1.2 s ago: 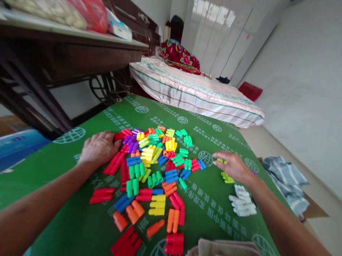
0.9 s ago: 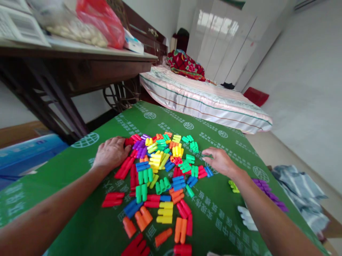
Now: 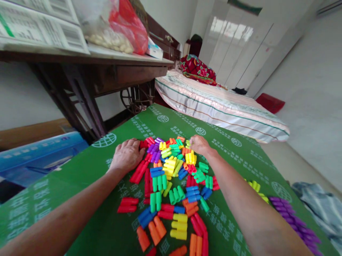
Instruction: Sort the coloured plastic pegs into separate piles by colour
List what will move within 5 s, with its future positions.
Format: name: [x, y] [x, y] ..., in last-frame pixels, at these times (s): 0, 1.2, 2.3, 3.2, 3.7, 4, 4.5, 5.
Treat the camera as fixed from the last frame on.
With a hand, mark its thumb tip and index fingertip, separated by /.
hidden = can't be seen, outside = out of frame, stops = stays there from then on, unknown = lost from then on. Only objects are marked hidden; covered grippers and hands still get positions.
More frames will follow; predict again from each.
lime green peg block: [189, 144] [248, 180] hidden [255, 184] [255, 184] hidden hidden hidden
lime green peg block: [192, 141] [192, 141] [190, 141] [245, 166] [254, 176] [256, 179] [259, 183] [260, 183]
right hand: [192, 148]/[191, 146] [249, 185]/[246, 185] [193, 144]/[188, 139] [246, 170]/[239, 163] [255, 181]/[248, 174] unknown

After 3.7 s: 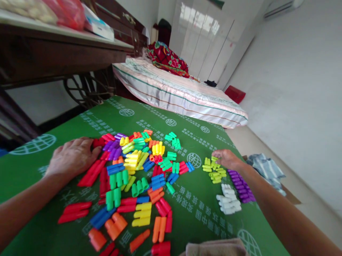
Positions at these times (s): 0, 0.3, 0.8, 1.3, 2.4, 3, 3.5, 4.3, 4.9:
lime green peg block: [128, 148] [128, 148] [128, 148] [128, 148] [128, 148] [128, 148] [126, 148] [194, 155] [214, 159]
left hand: [101, 148]/[93, 142] [102, 147]/[94, 143] [102, 147]/[94, 142] [102, 147]/[93, 143] [96, 153]/[92, 151] [118, 154]/[120, 150] [125, 155]/[127, 152] [195, 162]/[190, 158] [215, 164]/[211, 160]

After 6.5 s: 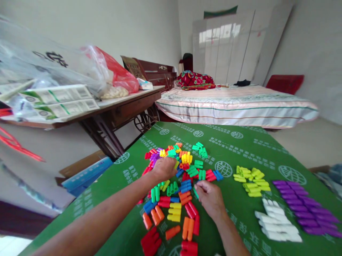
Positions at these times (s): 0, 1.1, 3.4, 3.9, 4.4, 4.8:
long lime green peg block: [176, 165] [190, 178] [252, 168] [251, 170] [247, 169] hidden
left hand: [175, 170]/[173, 168] [189, 178]/[195, 172] [250, 171]/[251, 170] [247, 172]/[248, 171] [234, 160]/[233, 160] [164, 158]/[163, 160]
right hand: [196, 186]/[195, 191] [197, 184]/[200, 168] unknown

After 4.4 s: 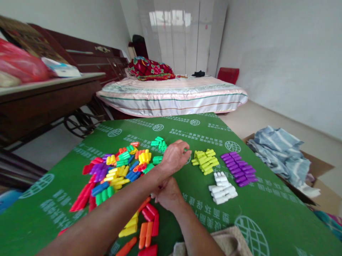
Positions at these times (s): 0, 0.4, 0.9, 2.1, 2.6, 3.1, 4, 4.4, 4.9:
single lime green peg: hidden [115, 207] [115, 207] hidden hidden hidden [116, 201] [116, 198] [136, 170]
left hand: [189, 152]/[189, 152] [102, 173]/[105, 175] [61, 233]/[69, 229] [114, 209]/[119, 204] [111, 205]/[118, 203] [112, 200]/[119, 196] [109, 212]/[115, 205] [112, 205]/[119, 196] [137, 176]/[135, 166]
right hand: [148, 189]/[152, 192] [147, 194]/[150, 192] [149, 198]/[153, 193] [147, 198]/[151, 193] [148, 195]/[149, 192] [148, 190]/[149, 187] [150, 193]/[150, 191] [149, 193]/[149, 190] [149, 189]/[148, 186]

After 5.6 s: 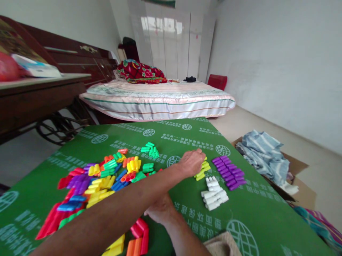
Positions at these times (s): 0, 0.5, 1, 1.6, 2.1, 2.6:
left hand: [199, 164]/[201, 162] [197, 167]/[197, 164] [114, 160]/[114, 162] [61, 183]/[57, 183] [67, 169]/[66, 175] [70, 170]/[66, 176]

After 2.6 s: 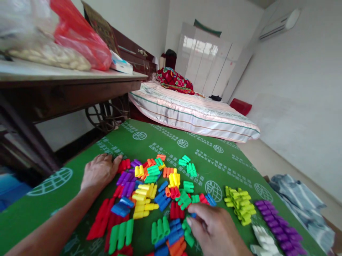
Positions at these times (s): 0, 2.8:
right hand: [190, 218]/[187, 218] [237, 167]/[238, 169]

